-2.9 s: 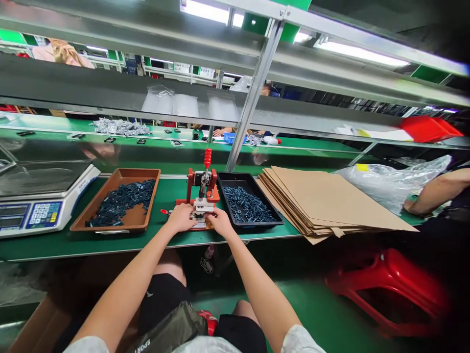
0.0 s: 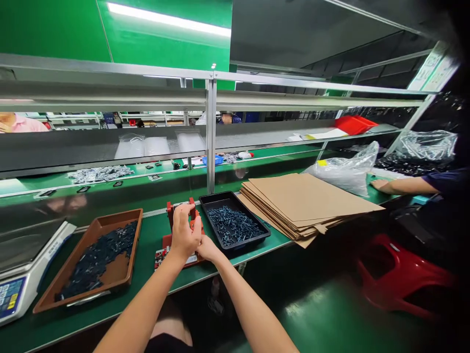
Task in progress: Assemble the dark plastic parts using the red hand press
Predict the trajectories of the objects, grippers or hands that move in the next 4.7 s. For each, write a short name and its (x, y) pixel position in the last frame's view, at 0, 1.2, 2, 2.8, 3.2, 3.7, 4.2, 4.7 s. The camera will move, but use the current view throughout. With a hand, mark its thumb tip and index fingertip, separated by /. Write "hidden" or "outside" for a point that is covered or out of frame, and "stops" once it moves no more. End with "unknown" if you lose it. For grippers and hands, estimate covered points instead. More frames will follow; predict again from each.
large red press lever: (188, 216) (181, 192) stops
dark plastic part: hidden hidden (183, 308) outside hidden hidden hidden hidden
left hand: (197, 218)/(195, 207) (154, 245)/(165, 246) (180, 316)/(184, 306) outside outside (119, 267)/(115, 261) (114, 268)/(115, 258) (112, 267)/(112, 267)

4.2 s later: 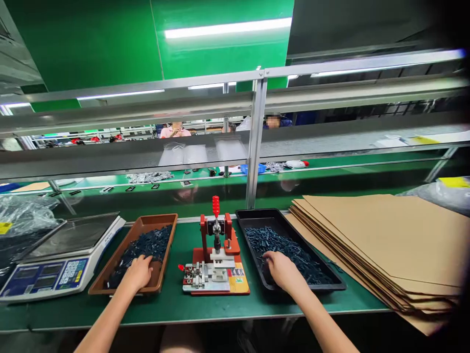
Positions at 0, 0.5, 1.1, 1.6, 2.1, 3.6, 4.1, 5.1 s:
dark plastic part: hidden hidden (148, 264) (138, 252) (195, 272) hidden hidden hidden
thin dark plastic insert: hidden (265, 249) (237, 274) (236, 274) (235, 273) hidden hidden hidden
left hand: (148, 267)/(150, 257) (146, 265)/(147, 265) (144, 268)/(145, 267) (137, 253)/(140, 250) (196, 270)/(198, 271) (217, 281)/(218, 275) (218, 280)/(219, 274) (185, 252)/(194, 251)
right hand: (269, 260)/(262, 258) (269, 252)/(264, 252) (240, 278)/(234, 278) (240, 276)/(234, 273) (239, 276)/(233, 276) (230, 271)/(228, 271) (224, 274)/(221, 269) (223, 272)/(219, 268)

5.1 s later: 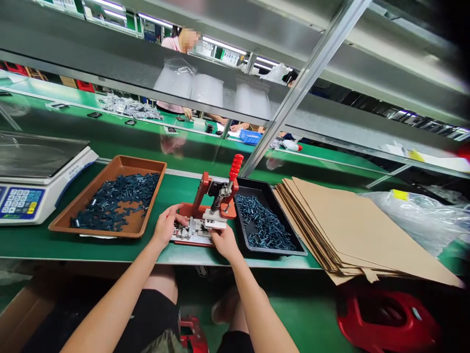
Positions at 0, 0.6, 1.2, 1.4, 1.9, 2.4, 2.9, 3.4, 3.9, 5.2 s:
large red press lever: (236, 167) (236, 167) (236, 167) (236, 167) (236, 167) (237, 165) (238, 207) (234, 164) stops
small red toggle clamp handle: (169, 219) (169, 219) (169, 219) (169, 219) (188, 215) hidden hidden hidden (166, 216) (168, 217)
left hand: (175, 205)/(182, 204) (204, 231)/(205, 229) (205, 231)/(205, 230) (196, 230)/(200, 222) (201, 224)/(191, 201) (243, 179)/(234, 150) (247, 202)/(252, 190) (206, 190)/(203, 172) (173, 209)/(182, 211) (133, 216)/(135, 208)
right hand: (209, 227)/(205, 224) (209, 230)/(205, 226) (211, 228)/(205, 221) (212, 228)/(205, 220) (213, 226)/(209, 218) (211, 227)/(206, 221) (213, 227)/(207, 221) (213, 224)/(207, 221) (209, 227)/(206, 216) (242, 226)/(237, 214)

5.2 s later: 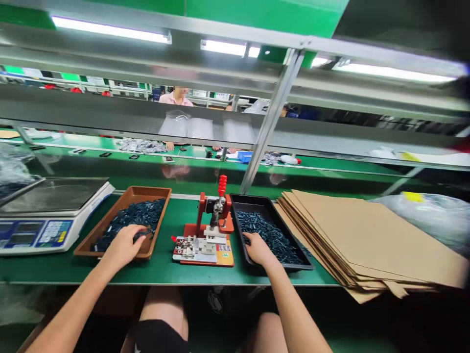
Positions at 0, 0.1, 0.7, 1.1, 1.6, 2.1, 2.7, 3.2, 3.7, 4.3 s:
dark plastic part: hidden hidden (147, 222) (140, 213) (192, 245) hidden hidden hidden hidden hidden
thin dark plastic insert: hidden hidden hidden (254, 231) (237, 241) (222, 253) hidden hidden hidden hidden
left hand: (145, 237)/(146, 231) (148, 230)/(149, 223) (144, 225)/(147, 221) (142, 213)/(143, 211) (193, 245)/(193, 242) (205, 241)/(206, 243) (209, 251)/(210, 243) (208, 251)/(210, 245) (208, 250)/(210, 248) (208, 249)/(208, 249)
right hand: (246, 243)/(241, 232) (247, 245)/(241, 232) (250, 236)/(245, 238) (257, 230)/(252, 228) (240, 247)/(235, 243) (225, 256)/(221, 252) (221, 249)/(218, 248) (213, 246)/(210, 242) (212, 248)/(208, 243) (214, 245)/(209, 238)

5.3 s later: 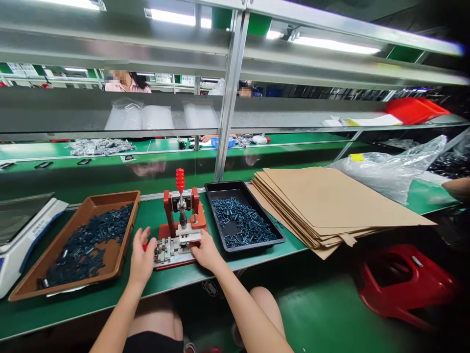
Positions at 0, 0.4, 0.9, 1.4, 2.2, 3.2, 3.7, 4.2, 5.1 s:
large red press lever: (180, 179) (180, 179) (179, 180) (182, 210) (178, 182) stops
small red toggle clamp handle: (146, 246) (165, 239) hidden hidden hidden (142, 245) stops
left hand: (155, 239)/(143, 226) (174, 246)/(165, 226) (186, 196)/(171, 173) (197, 217)/(184, 197) (182, 180)/(187, 175) (145, 236)/(157, 234) (164, 309)/(170, 299) outside (119, 248)/(115, 251)

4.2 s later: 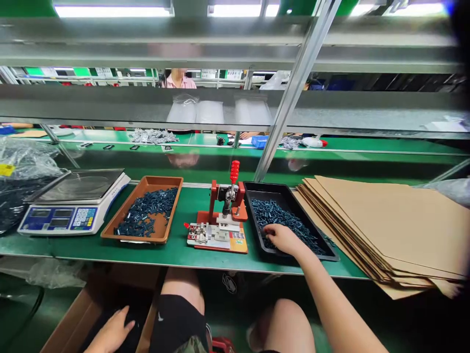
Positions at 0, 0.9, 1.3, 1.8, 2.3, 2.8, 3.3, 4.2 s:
dark plastic part: hidden (164, 216) (160, 213) (205, 224) hidden hidden hidden hidden
thin dark plastic insert: hidden (263, 224) (237, 234) (238, 233) (235, 235) (236, 234) hidden hidden
left hand: (142, 307)/(139, 303) (165, 220)/(163, 221) (159, 212)/(160, 212) (206, 226)/(206, 227) (217, 229)/(219, 230) (218, 229)/(220, 229) (220, 238)/(222, 231) (217, 237)/(220, 231)
right hand: (270, 234)/(262, 232) (266, 227)/(262, 220) (238, 238)/(234, 236) (240, 236)/(235, 232) (238, 236)/(234, 234) (237, 236)/(234, 233) (226, 233)/(222, 228) (227, 233)/(222, 229)

